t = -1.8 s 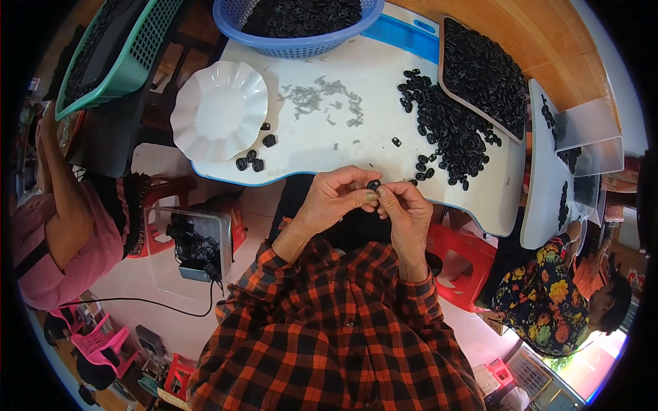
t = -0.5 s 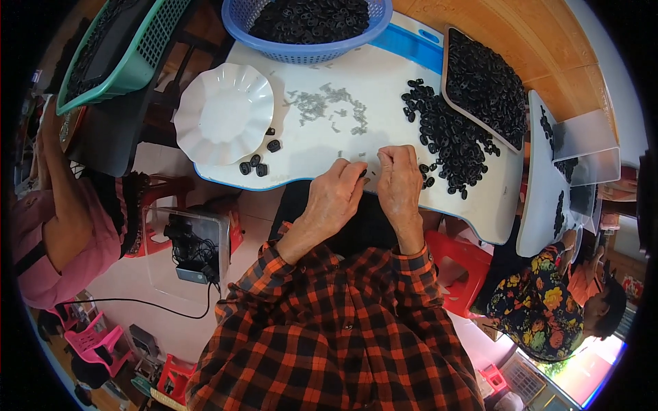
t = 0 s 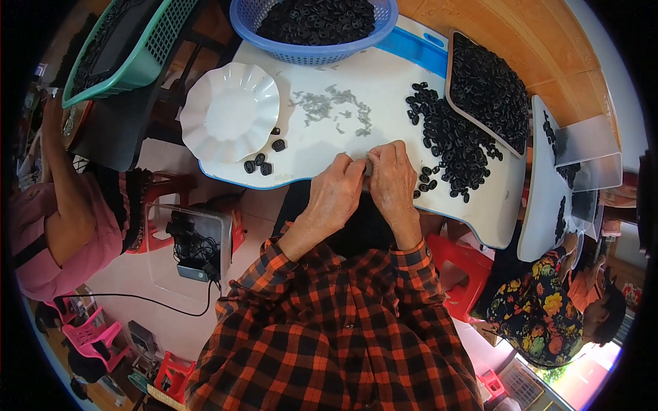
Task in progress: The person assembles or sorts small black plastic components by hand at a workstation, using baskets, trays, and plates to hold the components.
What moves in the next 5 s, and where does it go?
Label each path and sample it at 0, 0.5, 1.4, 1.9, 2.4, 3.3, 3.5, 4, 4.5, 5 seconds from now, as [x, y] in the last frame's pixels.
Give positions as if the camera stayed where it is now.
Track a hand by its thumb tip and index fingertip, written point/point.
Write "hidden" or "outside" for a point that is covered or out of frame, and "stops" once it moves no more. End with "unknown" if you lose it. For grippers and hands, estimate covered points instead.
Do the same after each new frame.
small black plastic insert: [402, 153] [402, 153] [402, 153] [402, 153] [402, 153] [402, 153] [402, 153] [399, 153] [405, 152] [387, 194]
left hand: [359, 177]/[365, 162] [333, 138]/[334, 129] [333, 133]/[336, 124] [328, 131]/[331, 124] [357, 166]/[361, 161] [377, 196]/[384, 191] [372, 198]/[377, 197] [369, 193]/[372, 197] [365, 193]/[370, 197] [360, 192]/[372, 193]
right hand: [372, 159]/[376, 155] [382, 154]/[385, 154] [386, 175]/[389, 173] [383, 177]/[387, 176] [387, 181]/[390, 171] [391, 193]/[386, 201] [395, 184]/[395, 187] [404, 157]/[406, 152] [411, 156]/[413, 150] [393, 198]/[392, 187]

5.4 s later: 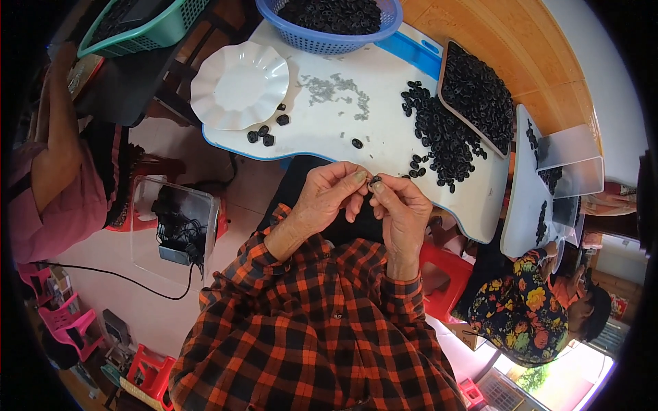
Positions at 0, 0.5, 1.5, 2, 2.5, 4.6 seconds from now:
small black plastic insert: [375, 180] [376, 185] [375, 191] [374, 193] [376, 186] [373, 186]
left hand: [358, 173]/[369, 177] [360, 179]/[371, 182] [363, 186]/[370, 190] [362, 188]/[367, 193] [365, 184]/[372, 185] [366, 183]/[368, 186]
right hand: [380, 186]/[382, 177] [381, 192]/[382, 182] [379, 197]/[381, 187] [376, 200]/[380, 194] [383, 193]/[384, 184] [379, 189]/[379, 183]

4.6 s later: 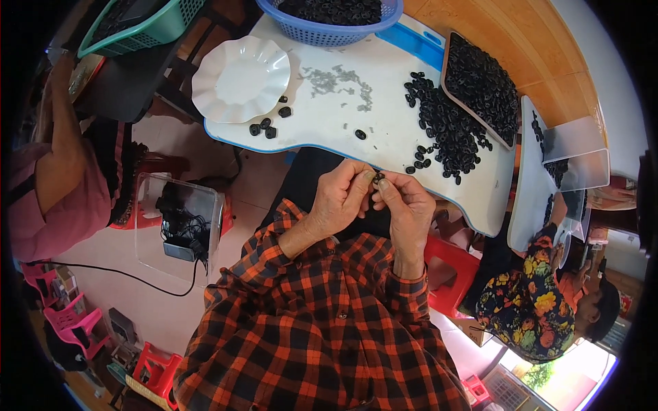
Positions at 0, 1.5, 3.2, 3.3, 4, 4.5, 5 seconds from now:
black oval plastic shell: [360, 135] [368, 142] [395, 166] stops
small black plastic insert: [377, 178] [391, 175] [401, 174] [400, 174] [397, 175] stops
left hand: [370, 175]/[372, 178] [360, 149]/[359, 139] [388, 182]/[392, 163] [388, 182]/[391, 163] [379, 176]/[389, 158] [380, 180]/[389, 161] [380, 183]/[387, 165]
right hand: [384, 182]/[383, 175] [400, 176]/[395, 170] [407, 178]/[407, 171] [406, 178]/[407, 171] [405, 181]/[404, 173] [401, 182]/[401, 174] [397, 183]/[399, 173]

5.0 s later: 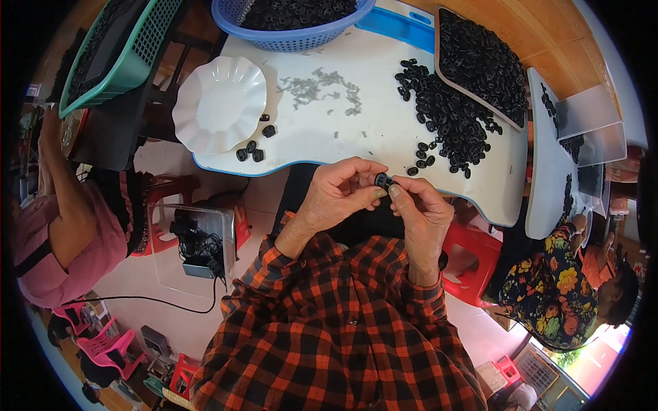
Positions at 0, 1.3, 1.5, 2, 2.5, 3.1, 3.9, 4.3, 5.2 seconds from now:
black oval plastic shell: [381, 180] [382, 181] [384, 183] [382, 183] [379, 182] [380, 185] [378, 190] [377, 193] [378, 197]
small black plastic insert: [389, 182] [386, 182] [387, 183] [385, 183] [383, 182] [382, 185] [380, 190] [379, 193] [379, 196]
left hand: [376, 192]/[383, 171] [380, 191]/[385, 173] [380, 192]/[387, 176] [379, 193]/[386, 175] [375, 191]/[383, 173] [376, 194]/[382, 177] [376, 200]/[381, 182] [373, 202]/[381, 184] [375, 205]/[383, 191]
right hand: [395, 191]/[396, 179] [393, 187]/[393, 178] [394, 188]/[394, 179] [393, 190]/[393, 182] [393, 186]/[387, 186] [392, 189]/[388, 188] [387, 194]/[387, 192] [386, 198]/[388, 197] [385, 197]/[388, 198]

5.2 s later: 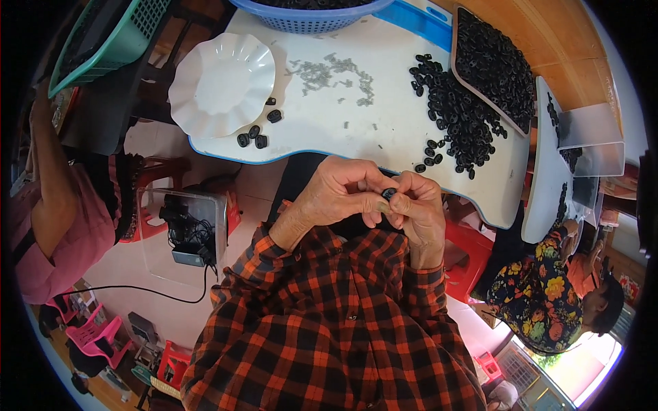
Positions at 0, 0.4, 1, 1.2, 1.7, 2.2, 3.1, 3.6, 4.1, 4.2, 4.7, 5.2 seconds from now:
black oval plastic shell: [389, 193] [391, 188] [384, 177] [368, 128] hidden hidden hidden hidden hidden hidden hidden hidden
small black plastic insert: [390, 193] [393, 188] [385, 178] [370, 129] hidden hidden hidden hidden hidden hidden hidden hidden
small black plastic insert: hidden hidden hidden hidden hidden hidden hidden [439, 145] [437, 149] [435, 150] [429, 156] [416, 157]
left hand: [385, 202]/[393, 188] [388, 199]/[396, 181] [381, 187]/[388, 172] [368, 141]/[372, 123] [318, 33]/[311, 26] [332, 122]/[334, 115] [332, 126]/[335, 117] [332, 126]/[334, 116] [332, 128]/[336, 117] [330, 128]/[334, 118] [356, 135]/[368, 123] [363, 140]/[375, 127]
right hand: [395, 194]/[397, 195] [409, 186]/[399, 190] [395, 183]/[391, 184] [394, 185]/[389, 186] [413, 191]/[408, 192] [400, 191]/[398, 191] [413, 152]/[423, 145] [440, 151]/[443, 147] [437, 155]/[442, 150] [438, 154]/[443, 152] [432, 161]/[436, 157] [417, 165]/[421, 159]

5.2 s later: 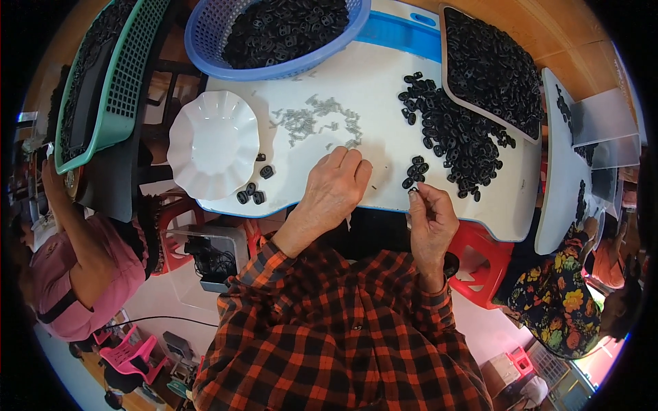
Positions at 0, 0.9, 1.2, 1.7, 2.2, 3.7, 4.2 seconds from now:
small black plastic insert: [413, 189] [380, 185] [373, 189] [369, 190] [363, 188] hidden hidden
tiny metal spring: [366, 170] [366, 176] [368, 187] [368, 188] hidden hidden hidden
left hand: [356, 180]/[366, 166] [357, 181]/[358, 178] [360, 190]/[364, 185] [363, 191]/[363, 191] [358, 181]/[360, 188] [318, 138]/[316, 135] [350, 183]/[352, 183]
right hand: [415, 197]/[419, 190] [387, 187]/[385, 176] [378, 188]/[376, 184] [376, 191]/[375, 192] [371, 189]/[371, 191] [362, 169]/[362, 161] [367, 183]/[366, 174]

